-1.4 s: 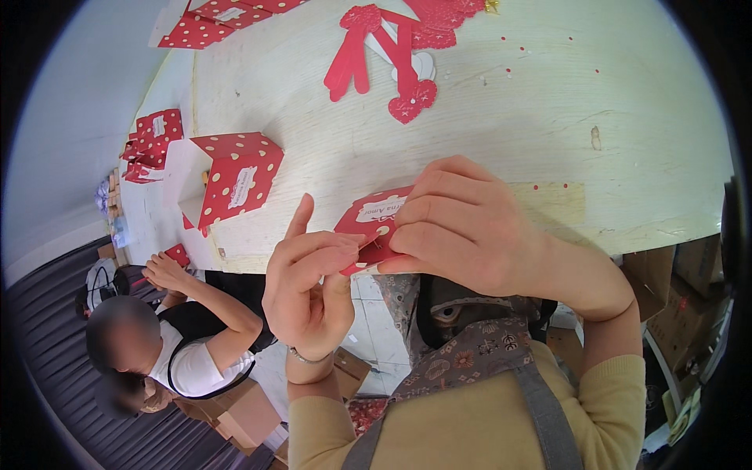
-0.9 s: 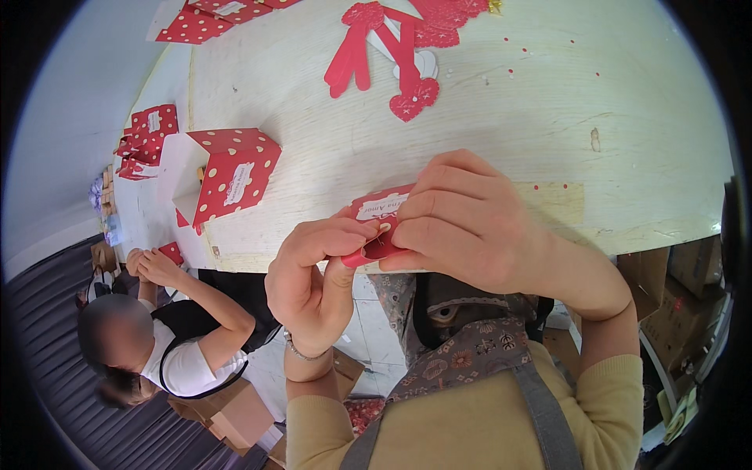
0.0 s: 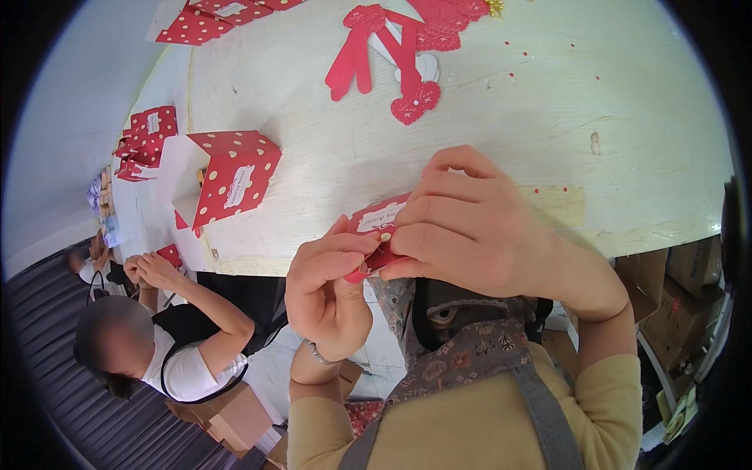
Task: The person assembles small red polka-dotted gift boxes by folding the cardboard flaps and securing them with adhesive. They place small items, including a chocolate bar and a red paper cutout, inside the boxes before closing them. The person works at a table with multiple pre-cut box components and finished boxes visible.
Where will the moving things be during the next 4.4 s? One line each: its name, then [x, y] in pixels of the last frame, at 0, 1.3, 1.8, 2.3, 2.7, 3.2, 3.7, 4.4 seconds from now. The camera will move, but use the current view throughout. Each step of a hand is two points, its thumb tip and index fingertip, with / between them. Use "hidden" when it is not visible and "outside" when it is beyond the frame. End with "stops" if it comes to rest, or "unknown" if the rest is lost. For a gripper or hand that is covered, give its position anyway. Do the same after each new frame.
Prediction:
red polka-dot gift box with handle: [383, 226] [384, 233] [391, 235] [395, 234] [394, 234] [396, 232] [393, 234] [409, 238]
left hand: [360, 267]/[340, 255] [365, 266]/[350, 255] [398, 275]/[384, 268] [397, 269]/[385, 259] [396, 266]/[392, 266] [390, 269]/[391, 265] [390, 273]/[395, 265] [401, 266]/[399, 254]
right hand: [398, 270]/[423, 241] [398, 273]/[413, 242] [407, 279]/[418, 249] [415, 268]/[415, 242] [423, 262]/[420, 245] [433, 252]/[426, 237] [431, 258]/[409, 251] [432, 263]/[433, 255]

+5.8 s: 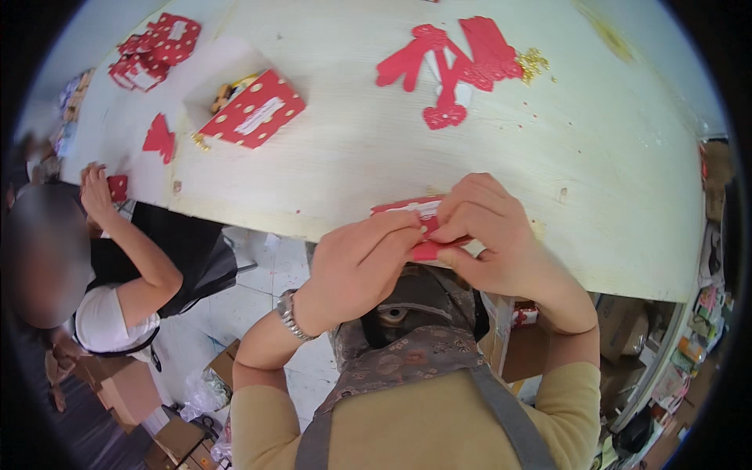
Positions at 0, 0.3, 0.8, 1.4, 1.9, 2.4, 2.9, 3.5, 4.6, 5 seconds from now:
red polka-dot gift box with handle: [418, 220] [446, 272] hidden hidden hidden hidden hidden hidden hidden hidden
red polka-dot gift box with snacks: [249, 103] [249, 103] [405, 163] [415, 172] [427, 171] [410, 181] [418, 173] [411, 158] [395, 172] [390, 173]
left hand: [402, 246]/[411, 233] [395, 254]/[403, 202] [370, 201]/[357, 177] [380, 165]/[384, 164] [402, 172]/[382, 144] [401, 224]/[371, 180] [384, 144]/[382, 143] [403, 133]/[396, 117] [374, 116]/[377, 113] [349, 113]/[354, 98]
right hand: [434, 249]/[449, 239] [487, 263]/[504, 250] [448, 211]/[485, 177] [443, 186]/[465, 155] [449, 184]/[505, 114] [449, 257]/[467, 230] [442, 160]/[458, 150] [444, 137]/[445, 117] [423, 118]/[405, 115] [411, 139]/[414, 131]

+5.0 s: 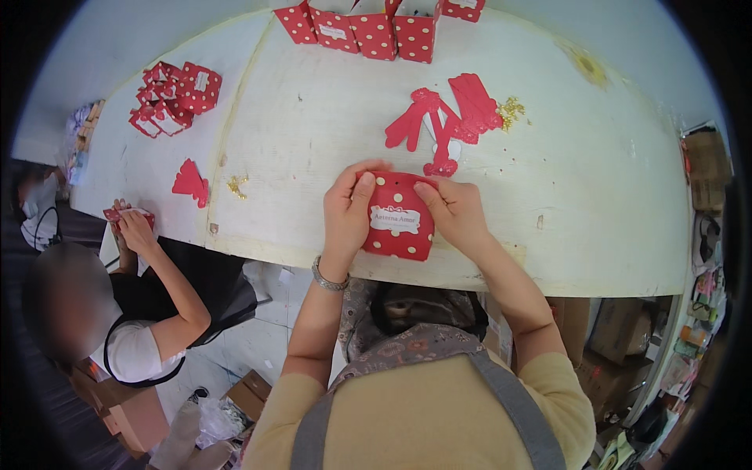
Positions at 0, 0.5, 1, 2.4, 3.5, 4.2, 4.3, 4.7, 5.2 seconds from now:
red polka-dot gift box with snacks: [398, 215] [347, 186] [379, 214] [408, 212] [408, 223] [413, 224] [417, 223] [421, 224] [423, 217]
red paper handle strip with heart end: [443, 146] [443, 146] [441, 144] [402, 147] [414, 167] [445, 239] [426, 224] [437, 223] [442, 230]
small gold split pin: hidden hidden hidden [524, 131] [412, 193] [419, 212] [420, 214] [424, 225] [426, 218]
left hand: [369, 174]/[371, 161] [327, 187]/[315, 173] [358, 184]/[346, 179] [398, 185]/[391, 169] [410, 204]/[401, 187] [419, 229]/[414, 213] [420, 232]/[410, 211] [425, 236]/[412, 209] [429, 239]/[414, 225]
right hand: [416, 192]/[417, 184] [374, 224]/[355, 208] [445, 162]/[453, 156] [526, 132]/[525, 129] [420, 210]/[416, 198] [426, 228]/[434, 217] [426, 232]/[434, 220] [431, 236]/[437, 222] [435, 226]/[439, 210]

